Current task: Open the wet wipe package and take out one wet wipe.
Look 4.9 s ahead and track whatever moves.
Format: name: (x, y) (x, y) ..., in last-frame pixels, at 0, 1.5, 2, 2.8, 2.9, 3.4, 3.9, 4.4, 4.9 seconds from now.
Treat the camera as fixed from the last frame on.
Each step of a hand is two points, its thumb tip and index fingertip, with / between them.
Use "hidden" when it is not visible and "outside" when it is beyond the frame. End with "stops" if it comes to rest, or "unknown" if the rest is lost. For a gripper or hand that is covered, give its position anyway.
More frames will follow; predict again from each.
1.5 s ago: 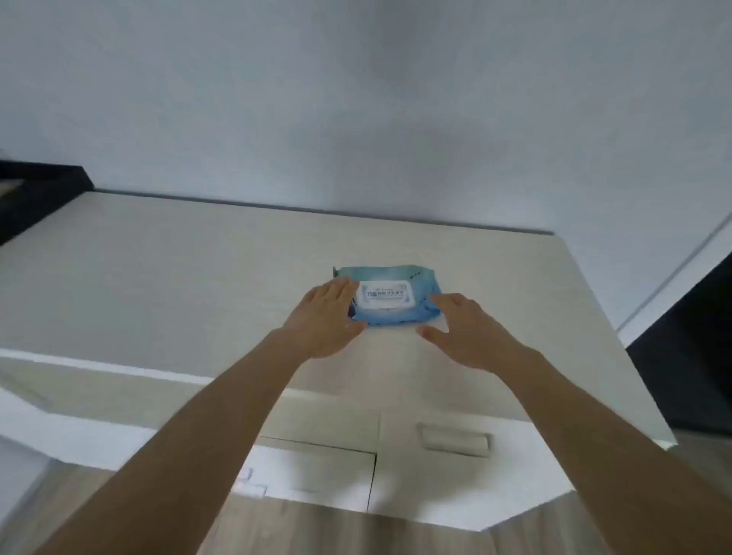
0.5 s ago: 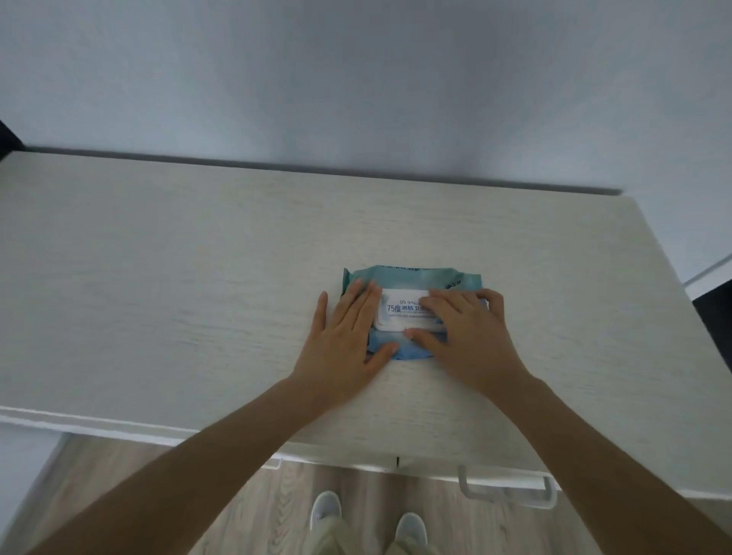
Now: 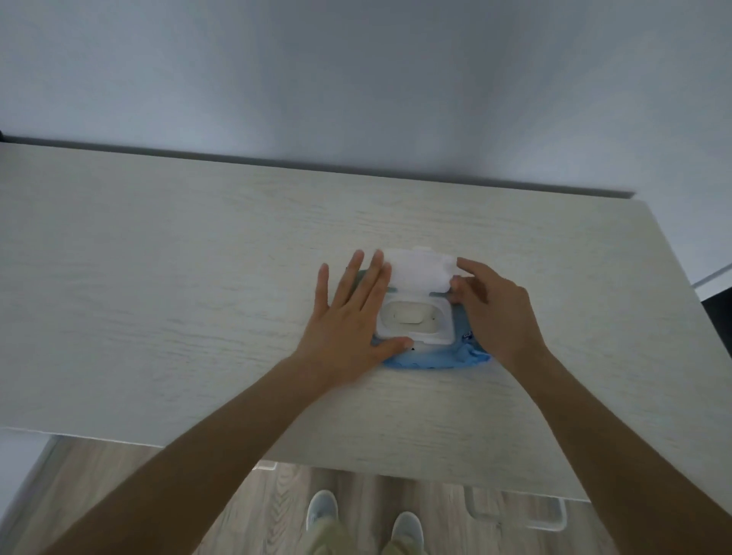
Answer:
left hand: (413, 334)/(385, 257) (411, 326)/(381, 267) (418, 329)/(382, 270) (385, 327)/(389, 303) (389, 330)/(389, 299) (395, 340)/(390, 298) (398, 339)/(391, 300) stops
right hand: (455, 277)/(453, 257) (435, 311)/(431, 316) (414, 317)/(420, 324) (422, 324)/(418, 310) (416, 322)/(415, 316) (409, 322)/(409, 325) (432, 335)/(414, 321) (413, 315)/(415, 316) (424, 308)/(421, 313)

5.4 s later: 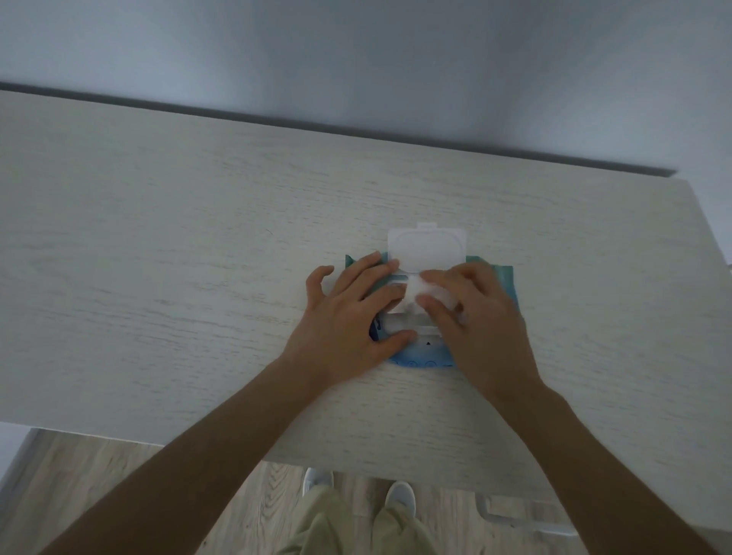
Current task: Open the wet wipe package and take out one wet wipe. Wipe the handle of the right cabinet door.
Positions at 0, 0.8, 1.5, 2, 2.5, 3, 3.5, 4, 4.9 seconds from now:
white wet wipe: (424, 293) (529, 273) (539, 335) (585, 398) (545, 422) (552, 427) (615, 435) (583, 435) (573, 433)
left hand: (414, 332)/(399, 297) (409, 334)/(402, 284) (452, 322)/(435, 270) (471, 355)/(440, 324) (471, 369)/(451, 310) (552, 434)/(547, 392) (614, 437)/(594, 406) (559, 424)/(561, 397) (564, 425)/(573, 408)
right hand: (429, 296)/(432, 277) (537, 240)/(550, 228) (566, 308)/(556, 325) (608, 346)/(617, 383) (568, 364)/(570, 340) (562, 431)/(563, 394) (622, 404)/(629, 410) (601, 443)/(593, 416) (583, 426)/(580, 424)

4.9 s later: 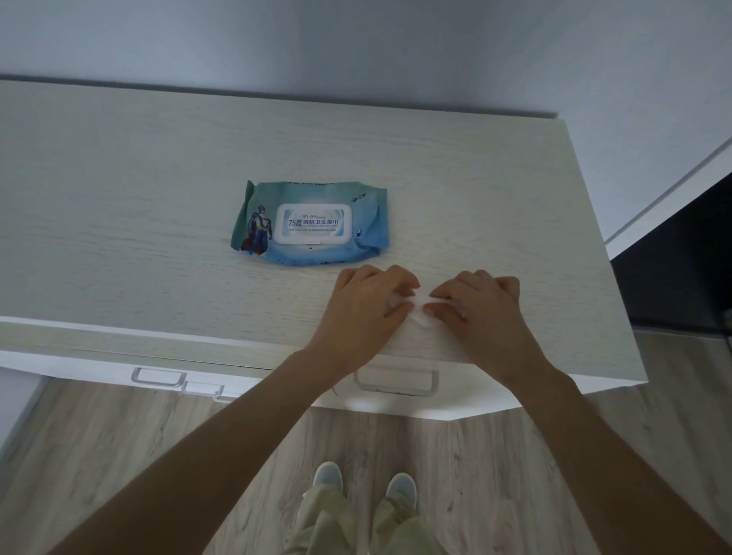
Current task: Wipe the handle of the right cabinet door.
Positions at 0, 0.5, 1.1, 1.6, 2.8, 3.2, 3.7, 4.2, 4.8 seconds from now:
white wet wipe: (420, 307) (425, 298) (407, 296) (434, 397) (435, 422) (426, 404) (431, 401) (433, 402) (427, 404)
left hand: (412, 300)/(417, 284) (422, 306)/(407, 289) (384, 317)/(374, 290) (307, 394)/(328, 338) (372, 352)/(340, 336) (370, 351)/(339, 339) stops
right hand: (428, 300)/(429, 301) (438, 292)/(439, 282) (414, 301)/(415, 289) (417, 371)/(414, 369) (440, 421)/(443, 416) (426, 405)/(440, 398) (432, 396)/(438, 397) (432, 396)/(442, 397) (429, 398)/(435, 402)

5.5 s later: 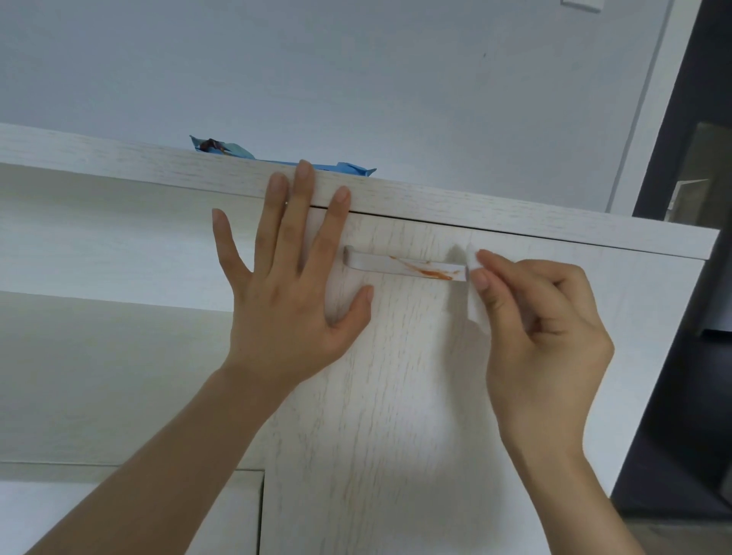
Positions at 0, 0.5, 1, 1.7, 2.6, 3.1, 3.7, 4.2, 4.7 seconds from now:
white wet wipe: (477, 288) (470, 299) (464, 296) (463, 294) (447, 303) (436, 298) (440, 296) (400, 295) (410, 294)
left hand: (363, 267)/(331, 182) (364, 267)/(329, 185) (362, 269)/(331, 185) (362, 271)/(331, 188) (359, 273)/(330, 191) (359, 274)/(333, 192) (358, 277)/(329, 192) (357, 281)/(331, 195) (356, 282)/(330, 196)
right hand: (475, 278)/(484, 246) (468, 285)/(490, 245) (475, 281)/(483, 247) (472, 272)/(461, 246) (457, 285)/(473, 253) (449, 281)/(457, 246) (452, 282)/(457, 250) (415, 283)/(421, 249) (419, 281)/(426, 244)

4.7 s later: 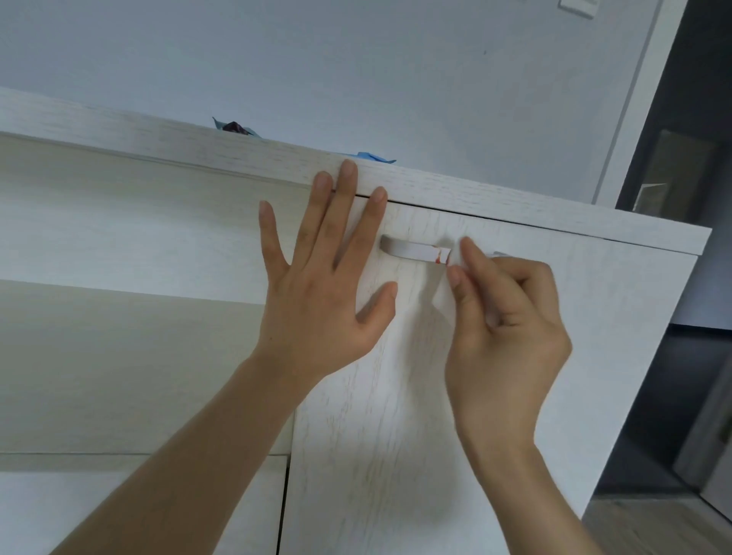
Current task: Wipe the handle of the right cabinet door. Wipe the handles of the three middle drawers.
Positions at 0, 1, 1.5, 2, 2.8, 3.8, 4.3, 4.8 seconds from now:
white wet wipe: (448, 280) (422, 279) (387, 296) (425, 288) (510, 286) (470, 120) (375, 59) outside
left hand: (386, 270)/(367, 184) (380, 278)/(366, 192) (379, 270)/(367, 192) (379, 280)/(365, 192) (379, 277)/(362, 192) (353, 214)/(354, 152) (202, 62)/(219, 62) outside
right hand: (456, 268)/(466, 233) (435, 264)/(442, 226) (395, 288)/(395, 249) (439, 252)/(444, 250) (528, 249)/(530, 241) (447, 112)/(448, 87) (374, 44)/(355, 53) outside

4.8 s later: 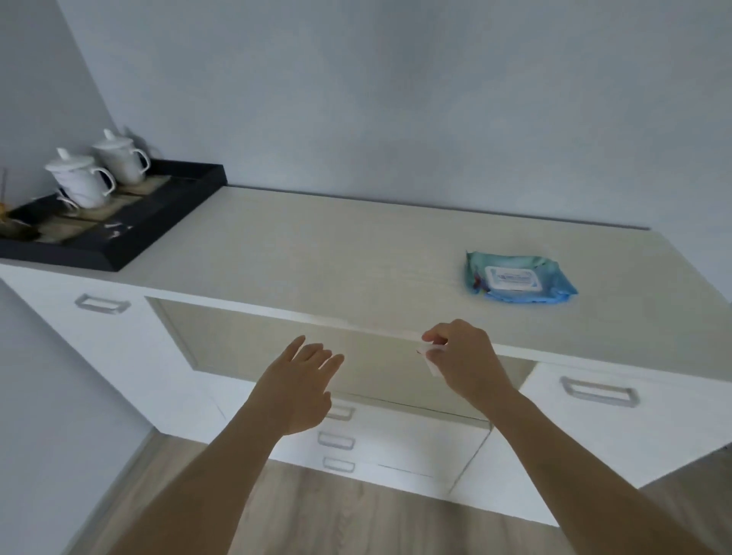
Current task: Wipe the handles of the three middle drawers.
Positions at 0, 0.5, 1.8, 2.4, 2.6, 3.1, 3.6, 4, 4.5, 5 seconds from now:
white wet wipe: (431, 356) (331, 401) (344, 424) (341, 422) (337, 422) (344, 426) (343, 435) (335, 422) (334, 418) (328, 417)
left hand: (333, 383)/(344, 341) (253, 409)/(272, 374) (313, 401)/(299, 383) stops
right hand: (433, 343)/(422, 335) (330, 389)/(327, 383) (347, 419)/(344, 413) (344, 420)/(342, 415) (341, 420)/(340, 414) (348, 423)/(345, 421) (349, 432)/(343, 432) (337, 421)/(338, 419) (338, 421)/(340, 417) (332, 420)/(334, 417)

